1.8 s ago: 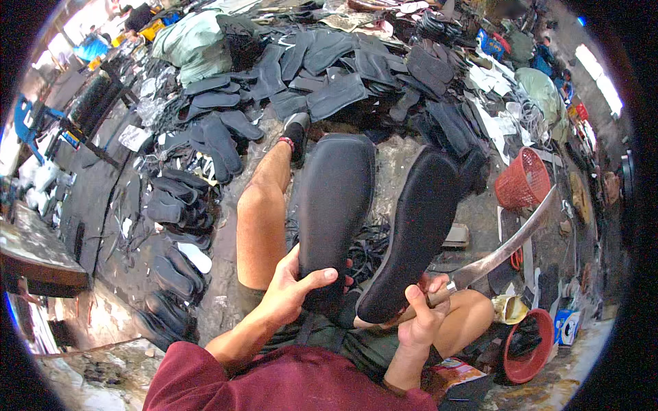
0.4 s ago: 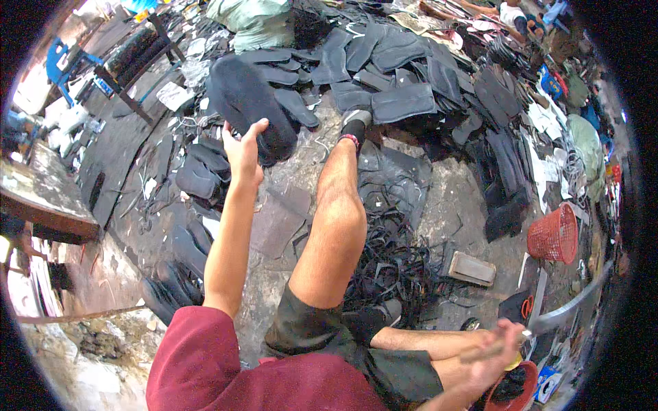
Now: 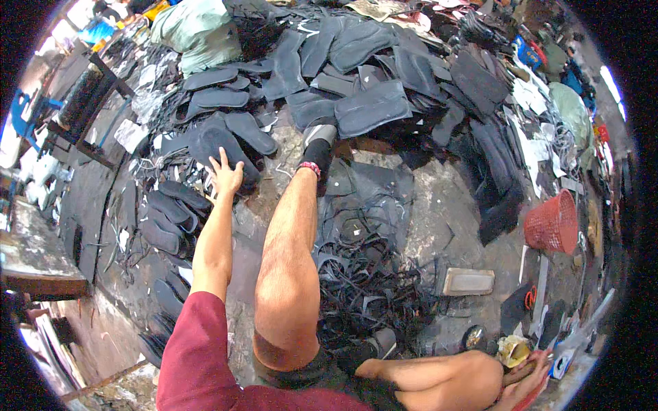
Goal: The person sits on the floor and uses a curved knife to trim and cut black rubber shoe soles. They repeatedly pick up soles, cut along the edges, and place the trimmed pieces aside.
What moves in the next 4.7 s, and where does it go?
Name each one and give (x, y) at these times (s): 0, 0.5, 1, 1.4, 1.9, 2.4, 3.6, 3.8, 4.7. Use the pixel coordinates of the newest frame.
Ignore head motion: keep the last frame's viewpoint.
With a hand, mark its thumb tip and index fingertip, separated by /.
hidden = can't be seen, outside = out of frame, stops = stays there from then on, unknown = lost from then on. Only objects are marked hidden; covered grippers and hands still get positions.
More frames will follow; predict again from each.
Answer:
curved knife with wooden handle: (578, 334) (531, 288) (509, 291) (481, 308) (449, 270) (484, 260) (361, 356) (358, 359) (367, 233)
trimmed black rubber sole: (218, 147) (212, 147) (220, 164) stops
trimmed black rubber sole: (243, 173) (220, 208) stops
dark gray rubber sole: (373, 116) (373, 116) (376, 115) (389, 98) (348, 292) (304, 342) (314, 339) (313, 339) (328, 339)
dark gray rubber sole with white specks: (369, 98) (369, 98) (372, 96) (392, 79) (359, 271) (337, 284) (363, 262) (354, 265) (367, 260)
left hand: (245, 163)/(219, 151) (273, 151)/(260, 132) (345, 140)/(355, 108) (365, 118)/(361, 105) (309, 307)/(302, 272) (307, 346)/(287, 303) (328, 332)/(283, 286) (326, 334)/(279, 287) (331, 348)/(291, 293)
right hand: (551, 356)/(545, 353) (503, 316)/(505, 313) (485, 322)/(489, 318) (457, 333)/(462, 328) (441, 300)/(439, 302) (469, 288)/(484, 279) (378, 407)/(385, 392) (371, 391)/(379, 376) (370, 289)/(373, 260)

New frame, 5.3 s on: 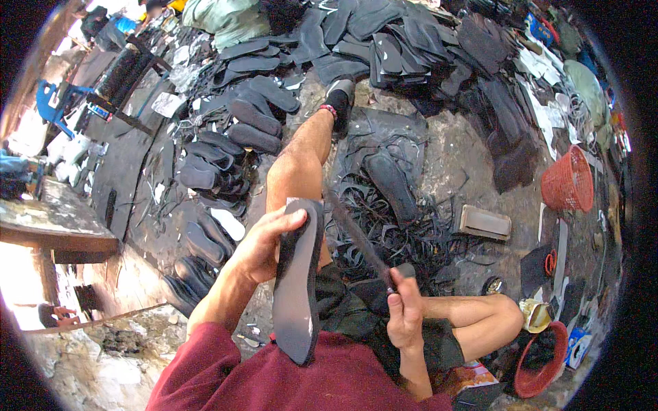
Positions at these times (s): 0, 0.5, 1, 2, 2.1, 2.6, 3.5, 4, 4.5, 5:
curved knife with wooden handle: (360, 238) (333, 242) (273, 213) (392, 261) (390, 273) (349, 151) (337, 163) (306, 203) (338, 277) (379, 285)
dark gray rubber sole: (297, 283) (299, 273) (294, 276) (354, 190) (351, 199) (342, 223) (329, 217) (316, 274) (326, 322) (345, 339)
left hand: (301, 210)/(317, 216) (311, 227)/(319, 223) (326, 244)/(329, 238) (360, 216)/(361, 195) (351, 228)/(354, 206) (348, 279)/(350, 235) (341, 246)/(338, 226) (311, 228)/(320, 220) (349, 301)/(353, 288) (376, 339)/(381, 325)
right hand: (390, 295)/(393, 272) (376, 281)/(371, 259) (347, 230)/(328, 209) (407, 307)/(415, 288) (406, 307)/(410, 288) (375, 224)/(376, 199) (372, 231)/(374, 204) (367, 278)/(365, 248) (409, 306)/(409, 271) (445, 291)/(426, 268)

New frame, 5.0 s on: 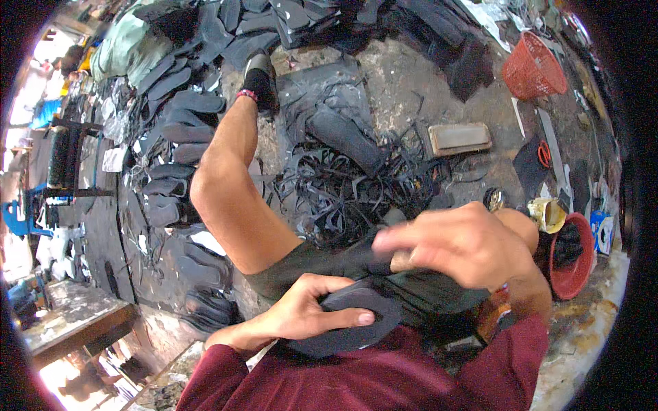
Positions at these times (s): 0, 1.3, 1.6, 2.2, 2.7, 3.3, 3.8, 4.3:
curved knife with wooden handle: (344, 265) (406, 119) (429, 77) (377, 94) (374, 125) (391, 151) (353, 270) (324, 200)
dark gray rubber sole: (344, 324) (330, 251) (318, 175) (203, 328) (205, 326) (192, 321) stops
dark gray rubber sole with white specks: (345, 140) (345, 140) (345, 140) (345, 140) (333, 138) (245, 239) (249, 267) (253, 258)
left hand: (371, 318)/(374, 299) (314, 202)/(289, 175) (332, 245)/(285, 200) (211, 327)/(202, 331) (211, 300)/(202, 308) (248, 186)/(259, 169) (254, 228)/(268, 211) (288, 235)/(292, 218)
right hand: (426, 246)/(396, 225) (365, 192)/(368, 161) (366, 130)/(370, 117) (383, 131)/(392, 131) (366, 160)/(383, 142) (382, 231)/(388, 223) (395, 294)/(386, 278) (371, 217)/(357, 195)

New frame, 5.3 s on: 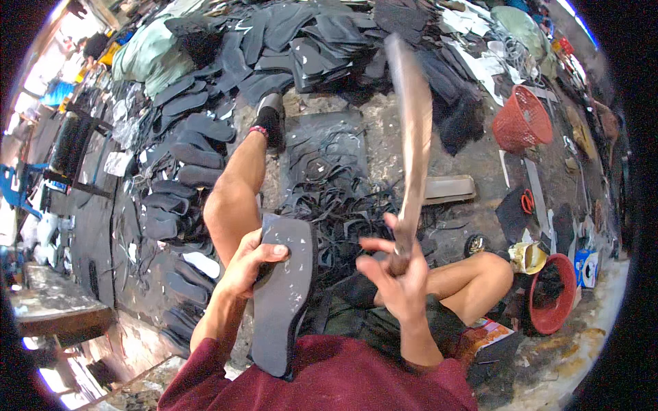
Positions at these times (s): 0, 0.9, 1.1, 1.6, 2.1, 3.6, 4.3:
curved knife with wooden handle: (414, 164) (439, 204) (430, 218) (415, 212) (358, 236) (241, 198) (283, 254)
dark gray rubber sole with white specks: (281, 293) (227, 137) (238, 132) (313, 131) (277, 174) (280, 265) (266, 258)
left hand: (289, 252)/(297, 241) (224, 187)/(224, 177) (262, 174)/(261, 166) (278, 171)/(287, 168) (295, 181)/(293, 175) (266, 256)/(271, 231) (284, 266)/(288, 256)
right hand: (369, 256)/(377, 231) (438, 269)/(433, 248) (422, 280)/(418, 258) (420, 268)/(415, 251) (393, 285)/(390, 268) (309, 241)/(298, 217) (361, 262)/(341, 243)

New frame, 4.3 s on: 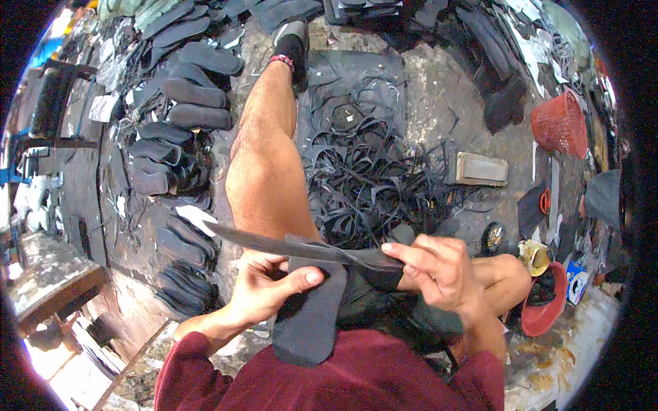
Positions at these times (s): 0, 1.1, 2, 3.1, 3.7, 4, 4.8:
curved knife with wooden handle: (308, 250) (400, 254) (422, 165) (594, 171) (535, 184) (540, 199) outside
dark gray rubber sole with white specks: (311, 306) (332, 185) (302, 210) (483, 145) (170, 290) (183, 278) hidden
stack of black rubber sole sheets: (360, 10) (360, 10) (360, 10) (360, 10) (360, 10) (360, 10) outside
left hand: (315, 276)/(319, 259) (360, 229)/(355, 202) (314, 249)/(338, 256) (436, 263)/(447, 238) (185, 279)/(172, 287) (188, 279)/(180, 286) outside
right hand: (404, 269)/(388, 247) (427, 304)/(428, 286) (417, 173)/(427, 136) (539, 165)/(542, 160) (500, 200)/(496, 187) (499, 219)/(499, 210) outside/(426, 2)

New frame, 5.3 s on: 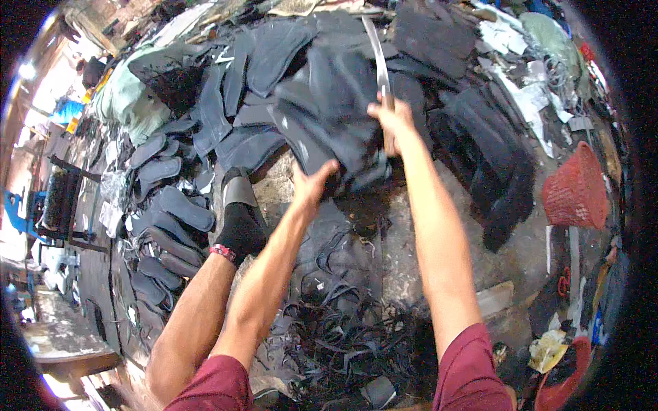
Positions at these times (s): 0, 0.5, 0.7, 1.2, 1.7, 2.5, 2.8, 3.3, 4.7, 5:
curved knife with wooden handle: (382, 82) (509, 259) (576, 354) outside outside (226, 290) (220, 329) (272, 399) outside outside
stack of black rubber sole sheets: (334, 123) (381, 282) stops
dark gray rubber sole with white streaks: hidden (387, 311) (361, 345) (234, 378) (248, 393) (252, 391) (251, 409) outside outside outside
dark gray rubber sole with white patch: hidden (438, 300) (427, 325) (292, 373) (304, 392) (310, 392) outside outside hidden hidden
left hand: (339, 167)/(314, 159) (345, 341)/(296, 320) (345, 378)/(324, 352) (224, 395)/(230, 371) (241, 405)/(245, 387) outside/(251, 389) outside/(255, 406) outside outside outside/(253, 403)
right hand: (370, 114)/(380, 102) (450, 321)/(460, 299) (508, 399)/(508, 362) outside outside (306, 399)/(311, 371) outside/(330, 394) outside outside outside

